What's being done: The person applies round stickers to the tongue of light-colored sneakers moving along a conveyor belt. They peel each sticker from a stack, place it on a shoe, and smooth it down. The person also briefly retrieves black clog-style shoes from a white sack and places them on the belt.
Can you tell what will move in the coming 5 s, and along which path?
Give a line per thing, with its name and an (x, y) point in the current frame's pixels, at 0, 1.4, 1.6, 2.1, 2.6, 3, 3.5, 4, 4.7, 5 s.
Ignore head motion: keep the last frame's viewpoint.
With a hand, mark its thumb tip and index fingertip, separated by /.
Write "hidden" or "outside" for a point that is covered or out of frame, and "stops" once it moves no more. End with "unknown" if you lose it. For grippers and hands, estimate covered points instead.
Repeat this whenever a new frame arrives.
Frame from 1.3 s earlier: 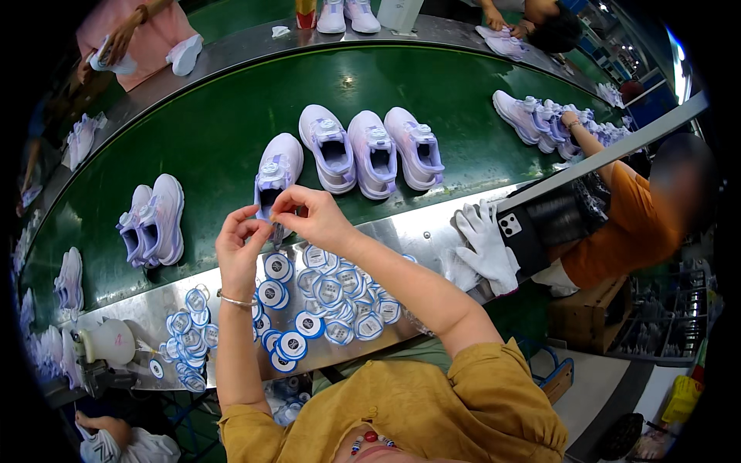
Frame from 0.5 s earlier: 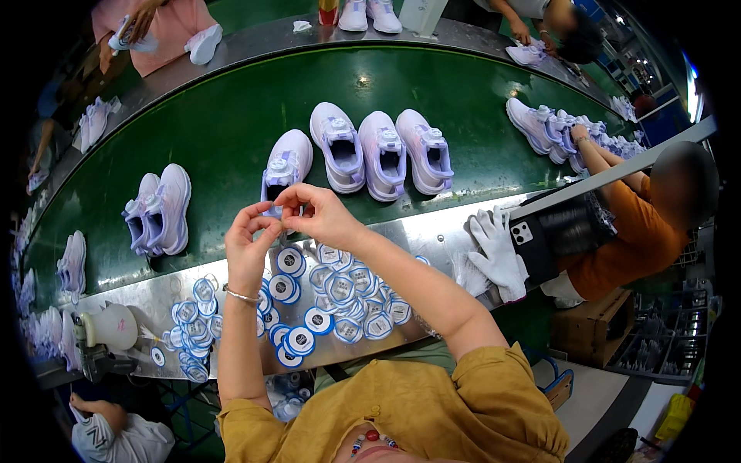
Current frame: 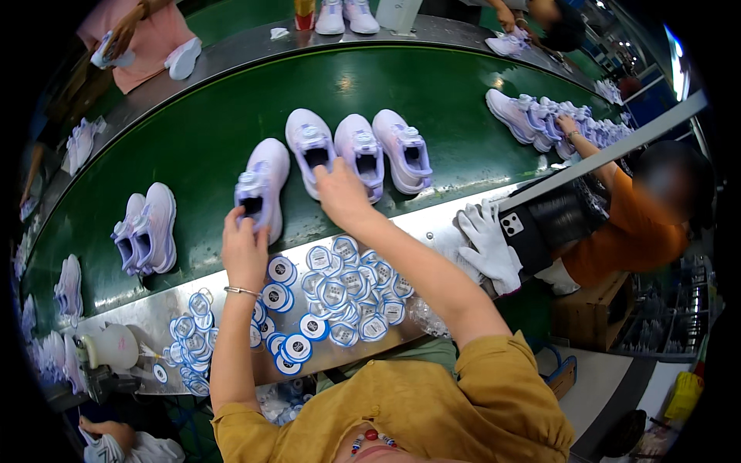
white and lavender sneaker: (262, 188) (192, 202) stops
white and lavender sneaker: (311, 148) (227, 199) stops
round silver and blue tag: hidden hidden hidden (407, 271) (405, 273) (395, 292) (378, 321) (350, 337) hidden hidden
clear plastic tag fastener: hidden (465, 226) (463, 217) (434, 257) (414, 269) (401, 289) (379, 315) (348, 326) (348, 272) (320, 267)
left hand: (264, 232)/(251, 222) (453, 298)/(449, 271) (450, 293)/(447, 267) (407, 279)/(404, 266) (405, 277)/(397, 274) (397, 296)/(392, 294) (374, 323)/(372, 320) (346, 329)/(346, 330) (299, 254)/(290, 247) (293, 253)/(289, 254)
right hand: (318, 193)/(319, 181) (467, 217)/(464, 216) (473, 205)/(468, 205) (438, 256)/(436, 255) (419, 271)/(421, 270) (410, 292)/(414, 293) (386, 319)/(387, 316) (354, 335)/(356, 329) (350, 276)/(356, 277) (325, 269)/(330, 270)

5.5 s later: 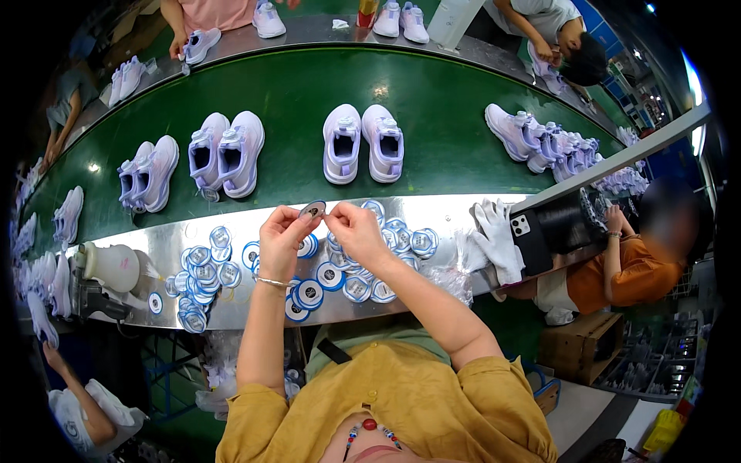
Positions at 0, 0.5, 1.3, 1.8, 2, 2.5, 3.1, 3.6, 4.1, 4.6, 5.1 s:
white and lavender sneaker: (342, 144) (342, 144) (342, 144) (334, 142) (330, 142) (327, 144) (326, 139) (325, 137) (321, 136) (319, 137) (325, 146)
white and lavender sneaker: hidden hidden hidden hidden hidden hidden hidden (489, 157) (489, 157) (489, 157) (471, 159)
round blue and white tag: (313, 212) (325, 212) (335, 184) (336, 194) (327, 192) (325, 185) (332, 176) stops
clear plastic tag fastener: (325, 215) (337, 204) (346, 185) (349, 177) (346, 177) (328, 177) (318, 160) (315, 160) (312, 165) (309, 169) hidden
left hand: (306, 214)/(303, 215) (313, 204)/(318, 205) (332, 177)/(325, 173) (332, 174)/(332, 175) (329, 175)/(330, 176) (305, 171)/(306, 172) (312, 166)/(313, 156) (312, 168)/(309, 158) (310, 172)/(306, 159) (311, 176)/(307, 163) (389, 170)/(388, 152)
right hand: (329, 218)/(334, 223) (340, 209)/(342, 212) (355, 192)/(357, 193) (364, 180)/(366, 180) (363, 184)/(364, 181) (351, 184)/(350, 179) (327, 163)/(326, 159) (320, 164)/(321, 156) (316, 176)/(315, 165) (320, 178)/(316, 169) (469, 185)/(473, 179)

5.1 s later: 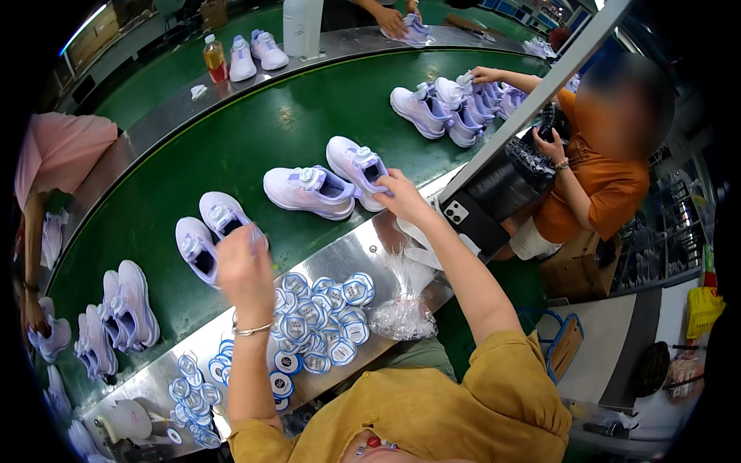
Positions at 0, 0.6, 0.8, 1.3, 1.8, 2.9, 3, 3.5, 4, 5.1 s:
white and lavender sneaker: (199, 250) (199, 250) (199, 251) (175, 273) stops
white and lavender sneaker: (230, 222) (230, 222) (231, 223) (192, 242) stops
white and lavender sneaker: (308, 192) (286, 205) (267, 208) stops
white and lavender sneaker: (359, 171) (319, 179) (297, 181) stops
white and lavender sneaker: (419, 111) (419, 111) (417, 108) (413, 119) (343, 134) (361, 153) (365, 153) (359, 156) (356, 158) (350, 164)
white and lavender sneaker: (456, 118) (456, 118) (457, 121) (445, 103) (378, 134) (396, 130) stops
left hand: (270, 243)/(257, 226) (292, 249)/(280, 223) (251, 261)/(240, 240) (263, 262)/(256, 247) (362, 173)/(354, 155) (346, 163)/(348, 149) (355, 160)/(359, 147) (358, 164)/(361, 159) (356, 172)/(358, 163) (350, 178)/(353, 167)
right hand: (374, 196)/(376, 186) (339, 172)/(341, 162) (418, 122)/(421, 117) (437, 137)/(447, 134) (382, 157)/(395, 142) (376, 160)/(372, 149) (375, 160)/(371, 149) (360, 147)/(358, 148) (352, 157)/(352, 150) (349, 162)/(347, 151)

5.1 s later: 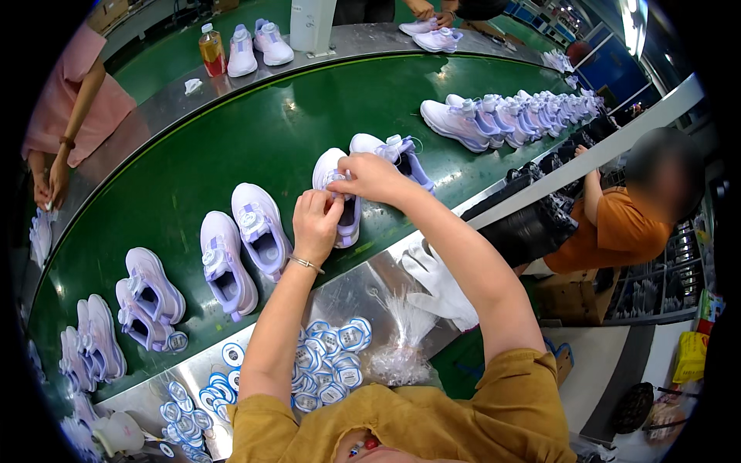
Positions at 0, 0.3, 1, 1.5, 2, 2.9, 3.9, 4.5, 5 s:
white and lavender sneaker: (337, 197) (335, 197) (334, 199) (332, 202) (327, 204) (327, 206) (318, 209) stops
white and lavender sneaker: (393, 163) (393, 163) (393, 163) (393, 163) (393, 163) (376, 176) (374, 186) (367, 192) (365, 193)
left hand: (337, 210)/(342, 197) (328, 205)/(328, 190) (324, 205)/(325, 205) (321, 207)/(324, 204) (315, 211)/(319, 203) (309, 211)/(312, 192) (354, 187)/(345, 162) (361, 196)/(364, 186) (362, 203)/(366, 194)
right hand: (337, 189)/(336, 174) (334, 190)/(336, 178) (332, 192)/(337, 178) (326, 198)/(333, 188) (332, 196)/(331, 184) (373, 184)/(369, 171) (385, 180)/(385, 169) (383, 190)/(377, 180) (362, 181)/(361, 177)

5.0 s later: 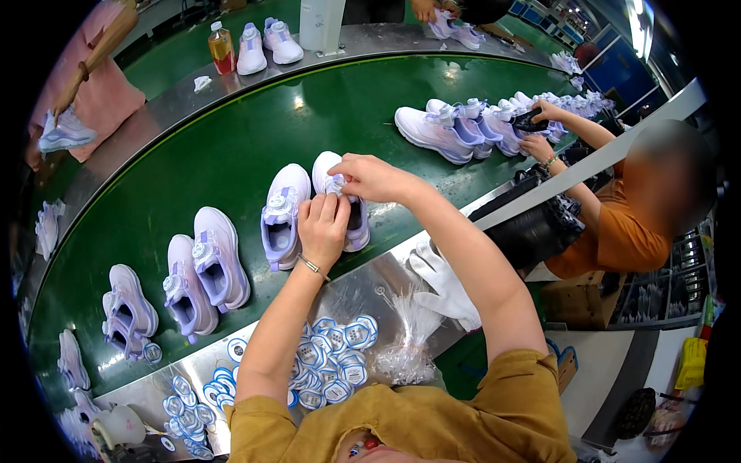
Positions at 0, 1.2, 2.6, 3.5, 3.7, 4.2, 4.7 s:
white and lavender sneaker: (190, 286) (190, 286) (190, 286) (168, 292) (168, 285) (242, 222) (303, 184)
white and lavender sneaker: (221, 257) (221, 257) (221, 257) (221, 257) (199, 272) (286, 210) (346, 172)
white and lavender sneaker: (285, 215) (285, 215) (285, 215) (285, 215) (285, 215) (336, 200) (390, 170)
white and lavender sneaker: (340, 200) (334, 203) (330, 204) (324, 210) (313, 204) (362, 168) (412, 144)
left hand: (342, 209)/(345, 200) (339, 215)/(338, 204) (333, 221)/(332, 205) (196, 303)/(176, 281) (198, 325)/(178, 292) (294, 248)/(278, 235) (371, 209)/(352, 199)
right hand: (343, 186)/(342, 181) (336, 194)/(327, 183) (333, 198)/(323, 183) (345, 248)/(332, 233) (314, 247)/(287, 234) (362, 231)/(356, 211) (414, 204)/(410, 180)

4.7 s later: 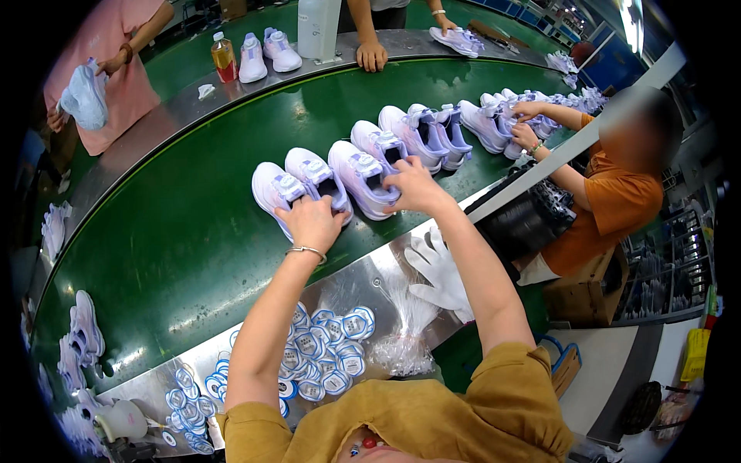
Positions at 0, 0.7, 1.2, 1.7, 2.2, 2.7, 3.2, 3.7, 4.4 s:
white and lavender sneaker: (280, 197) (307, 221) (240, 230) (209, 249) (236, 212) (239, 212) (244, 207) stops
white and lavender sneaker: (318, 183) (344, 205) (278, 209) (276, 203) stops
white and lavender sneaker: (361, 178) (378, 180) (318, 189) (310, 183) stops
white and lavender sneaker: (383, 152) (401, 160) (352, 164) (305, 182) (336, 159) stops
white and lavender sneaker: (411, 137) (411, 137) (411, 137) (411, 137) (411, 137) (371, 160) (380, 155) stops
clear plastic tag fastener: hidden hidden hidden hidden hidden hidden hidden (392, 283) (278, 312)
left hand: (346, 217)/(328, 209) (314, 230)/(309, 211) (291, 238)/(293, 221) (229, 284)/(197, 254) (251, 243)/(239, 208) (254, 240)/(237, 204) (255, 267)/(237, 242) (422, 340)/(420, 319) (270, 342)/(265, 319)
right hand: (390, 211)/(386, 187) (421, 230)/(413, 213) (355, 193)/(359, 185) (321, 237)/(315, 208) (410, 235)/(413, 203) (381, 199)/(384, 188) (399, 259)/(397, 248) (390, 276)/(387, 274) (289, 326)/(272, 308)

